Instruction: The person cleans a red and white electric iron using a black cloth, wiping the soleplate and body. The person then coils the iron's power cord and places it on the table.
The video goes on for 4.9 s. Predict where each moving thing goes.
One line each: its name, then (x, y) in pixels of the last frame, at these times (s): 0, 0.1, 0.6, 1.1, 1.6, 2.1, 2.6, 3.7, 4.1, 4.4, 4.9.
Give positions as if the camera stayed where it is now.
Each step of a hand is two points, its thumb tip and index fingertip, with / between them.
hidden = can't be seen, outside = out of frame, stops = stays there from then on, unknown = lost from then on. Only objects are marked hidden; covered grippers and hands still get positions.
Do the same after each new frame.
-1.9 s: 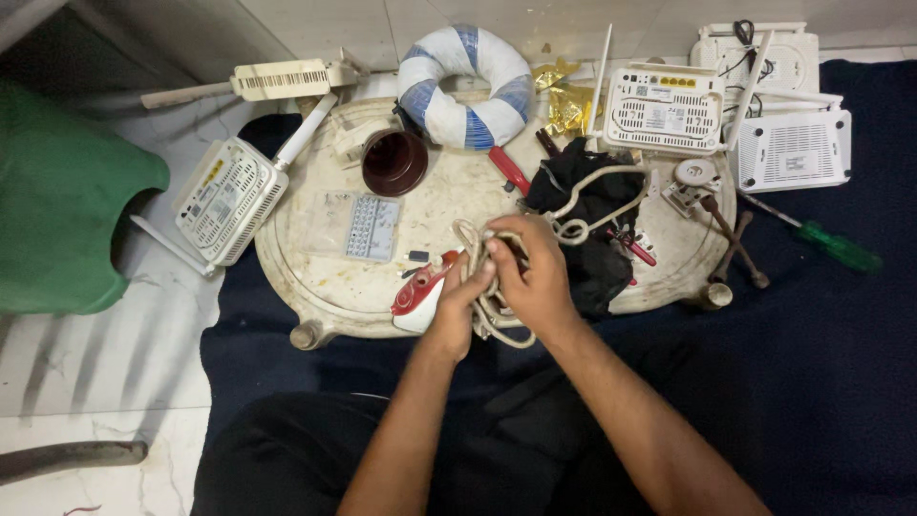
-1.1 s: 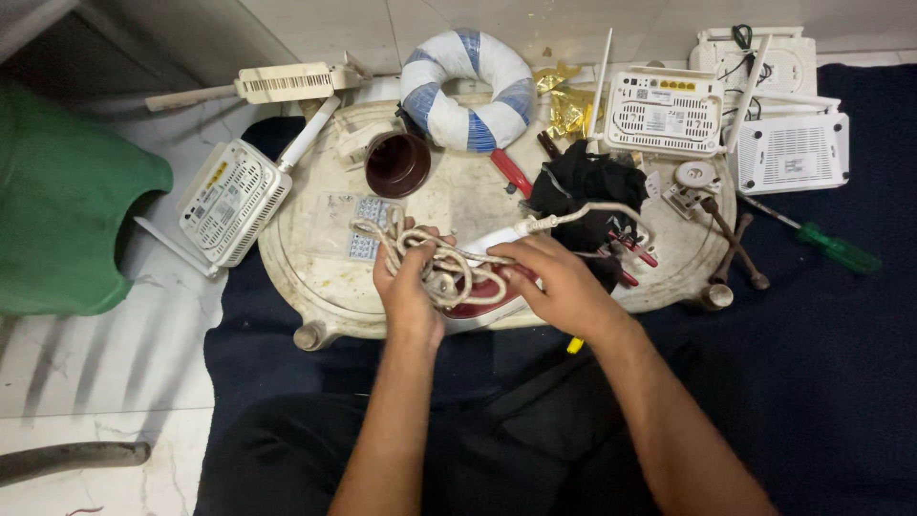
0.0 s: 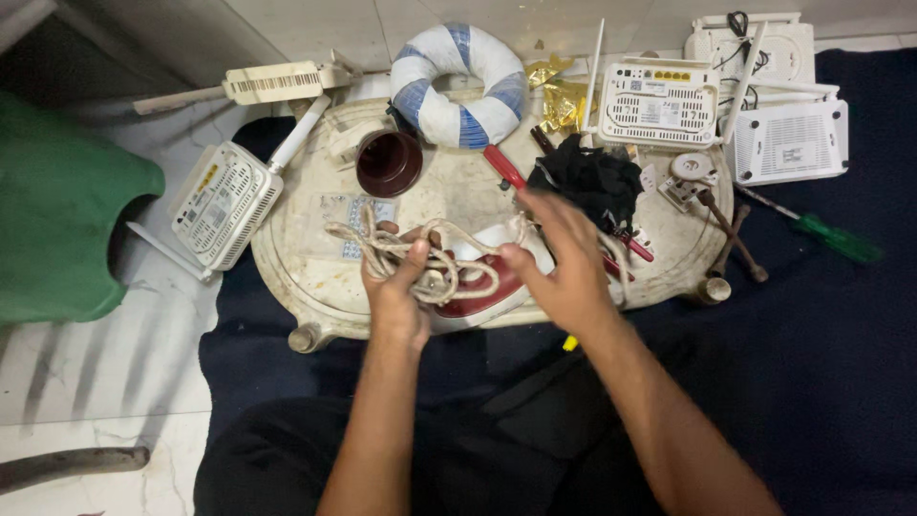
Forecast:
beige power cord with plug: (423, 261) (426, 263) (459, 253) (462, 256) (450, 256) (388, 265) (470, 267) (457, 247) (476, 263) (440, 263) (447, 255)
left hand: (429, 247)/(400, 230) (430, 245)/(403, 230) (465, 270)/(457, 227) (476, 266)/(471, 230) (462, 254)/(448, 230) (356, 248)/(358, 230) (476, 273)/(466, 231) (478, 258)/(453, 231) (502, 277)/(484, 244) (412, 249)/(437, 236) (483, 261)/(450, 226)
right hand: (513, 249)/(519, 215) (513, 251)/(515, 216) (481, 275)/(484, 271) (485, 272)/(486, 261) (492, 266)/(487, 248) (480, 284)/(480, 236) (492, 253)/(492, 253) (503, 263)/(507, 257) (507, 244)/(514, 239) (493, 249)/(487, 231) (482, 271)/(487, 258)

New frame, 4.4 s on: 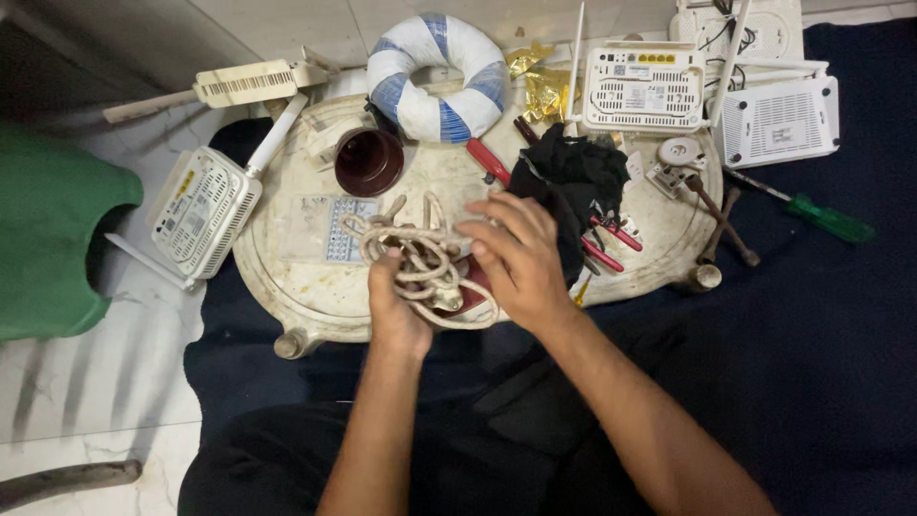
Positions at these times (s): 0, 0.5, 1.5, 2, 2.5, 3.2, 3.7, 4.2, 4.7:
beige power cord with plug: (423, 262) (429, 254) (458, 245) (480, 231) (535, 222) (518, 210) (510, 208) (494, 222) (505, 180)
left hand: (392, 249)/(419, 234) (466, 259)/(432, 223) (481, 254)/(409, 221) (509, 281)/(438, 201) (484, 252)/(478, 209) (476, 254)/(474, 194) (447, 288)/(461, 251) (452, 284)/(435, 213) (514, 227)/(450, 175)
right hand: (474, 246)/(466, 228) (464, 269)/(469, 255) (484, 266)/(470, 232) (470, 283)/(484, 207) (505, 229)/(509, 192) (485, 251)/(505, 188) (519, 232)/(513, 184) (517, 243)/(490, 206) (511, 227)/(499, 182)

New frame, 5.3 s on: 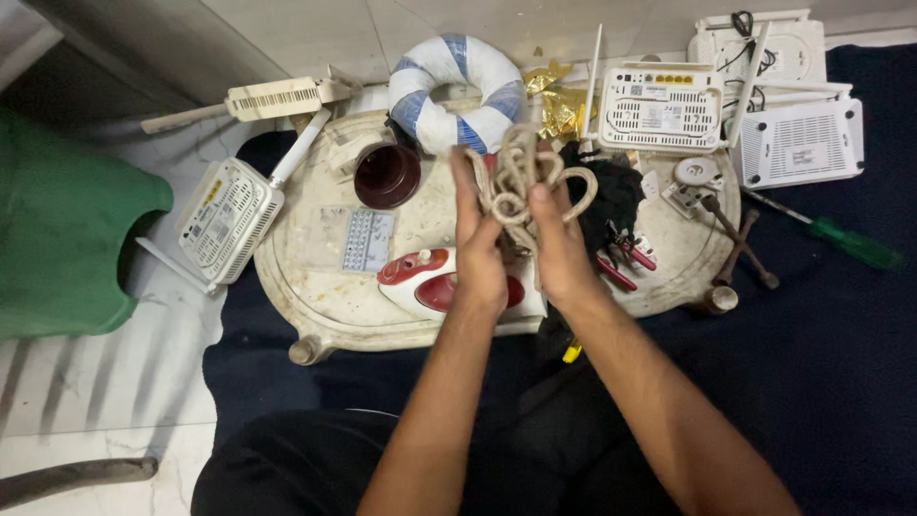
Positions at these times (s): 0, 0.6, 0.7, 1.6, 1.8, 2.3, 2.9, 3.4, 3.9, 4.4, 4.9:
beige power cord with plug: (527, 193) (494, 246) (495, 252) (472, 319) (475, 353) (427, 298) (450, 313) (516, 296) (465, 314) (267, 305) (473, 307)
left hand: (507, 208)/(459, 154) (494, 242)/(421, 217) (509, 273)/(423, 234) (485, 321)/(462, 265) (440, 310)/(477, 294) (362, 280)/(395, 258) (424, 333)/(380, 287) (525, 365)/(479, 289) (464, 325)/(467, 290) (176, 279)/(229, 249) (473, 325)/(461, 305)
right hand: (544, 186)/(522, 160) (546, 257)/(485, 205) (579, 241)/(488, 208) (482, 309)/(469, 274) (479, 296)/(495, 272) (473, 310)/(478, 269) (499, 289)/(501, 261) (631, 201)/(614, 177) (535, 283)/(469, 240) (410, 416)/(413, 380) (498, 272)/(484, 305)

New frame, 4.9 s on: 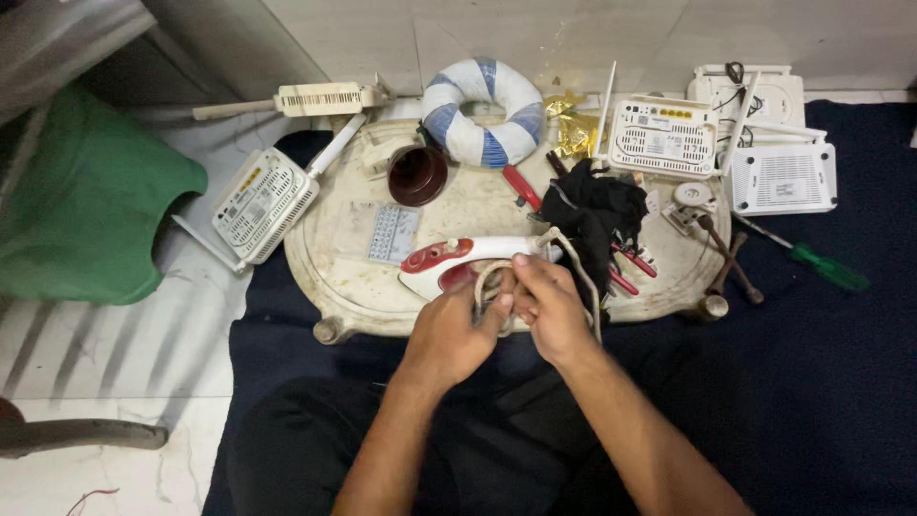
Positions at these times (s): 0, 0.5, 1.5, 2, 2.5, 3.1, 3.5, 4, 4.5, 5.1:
beige power cord with plug: (499, 291) (471, 303) (450, 303) (422, 315) (505, 328) (445, 289) (441, 293) (343, 291) (447, 277) (440, 293)
left hand: (499, 305)/(487, 292) (428, 264)/(468, 299) (415, 264)/(433, 264) (393, 254)/(430, 269) (537, 375)/(538, 316) (456, 306)/(449, 274) (454, 279)/(448, 261) (314, 263)/(335, 258) (473, 311)/(446, 258) (464, 288)/(461, 277)
right hand: (523, 260)/(509, 290) (534, 262)/(519, 258) (467, 306)/(463, 274) (485, 300)/(493, 299) (551, 256)/(538, 262) (488, 284)/(479, 272) (465, 318)/(460, 299) (463, 346)/(475, 303) (483, 339)/(468, 326) (522, 292)/(536, 280)

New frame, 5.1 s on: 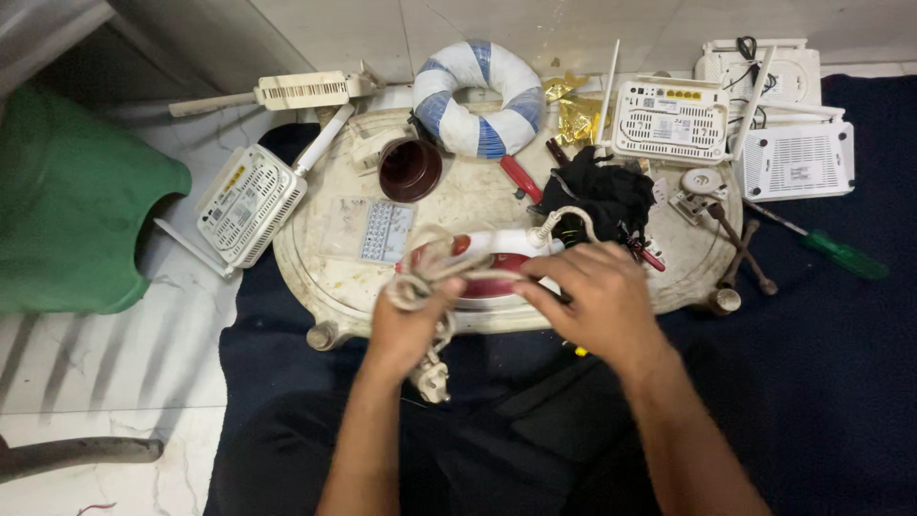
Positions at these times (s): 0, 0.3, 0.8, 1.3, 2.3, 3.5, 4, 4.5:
red and white electric iron: (481, 265) (481, 265) (481, 265) (481, 265) (482, 275) (485, 249) (485, 240) (491, 247)
beige power cord with plug: (433, 290) (426, 289) (435, 284) (474, 297) (490, 317) (473, 270) (479, 269) (473, 281)
left hand: (459, 284)/(456, 271) (405, 262)/(426, 252) (439, 266)/(435, 253) (507, 302)/(499, 282) (504, 309)/(499, 295) (475, 282)/(460, 278) (502, 254)/(485, 231) (431, 257)/(428, 244)
right hand: (520, 288)/(535, 275) (510, 273)/(526, 292) (491, 321)/(478, 305) (484, 303)/(482, 291) (516, 254)/(514, 240) (521, 266)/(490, 240) (512, 260)/(501, 232) (525, 237)/(517, 224)

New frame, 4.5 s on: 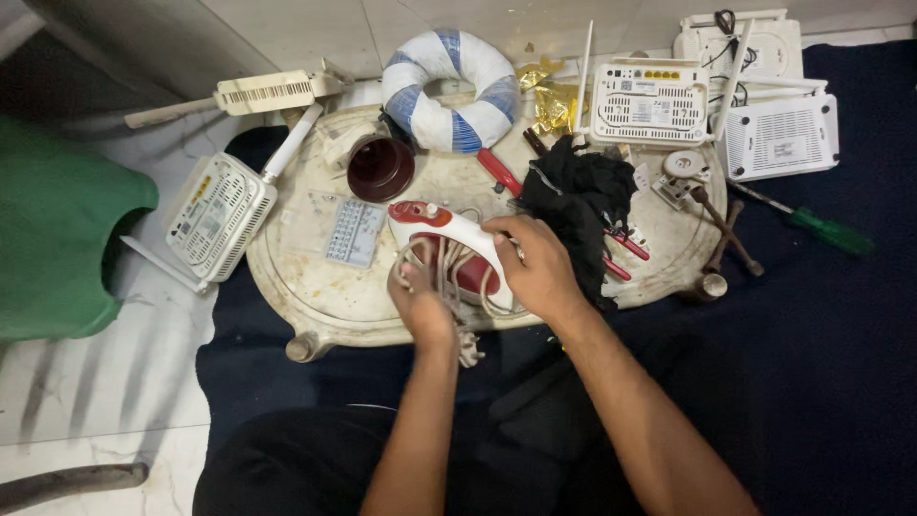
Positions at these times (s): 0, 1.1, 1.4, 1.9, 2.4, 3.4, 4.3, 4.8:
red and white electric iron: (461, 255) (472, 250) (475, 249) (477, 239) (477, 232) (482, 229) (490, 245) (470, 248)
beige power cord with plug: (451, 284) (467, 280) (474, 253) (475, 242) (502, 228) (514, 226) (430, 240) (430, 240)
black cloth: (577, 201) (577, 201) (577, 201) (577, 201) (577, 201) (577, 201) (744, 243) (565, 255)
left hand: (405, 263)/(403, 248) (451, 234)/(431, 222) (472, 262)/(446, 237) (469, 266)/(469, 237) (478, 239)/(470, 213) (497, 233)/(483, 184) (513, 269)/(486, 252) (460, 293)/(444, 241)
right hand: (500, 239)/(490, 226) (481, 217)/(484, 221) (504, 209)/(508, 210) (498, 207)/(504, 204) (515, 212)/(522, 208) (534, 204)/(534, 191) (797, 202)/(796, 198) (484, 284)/(459, 249)

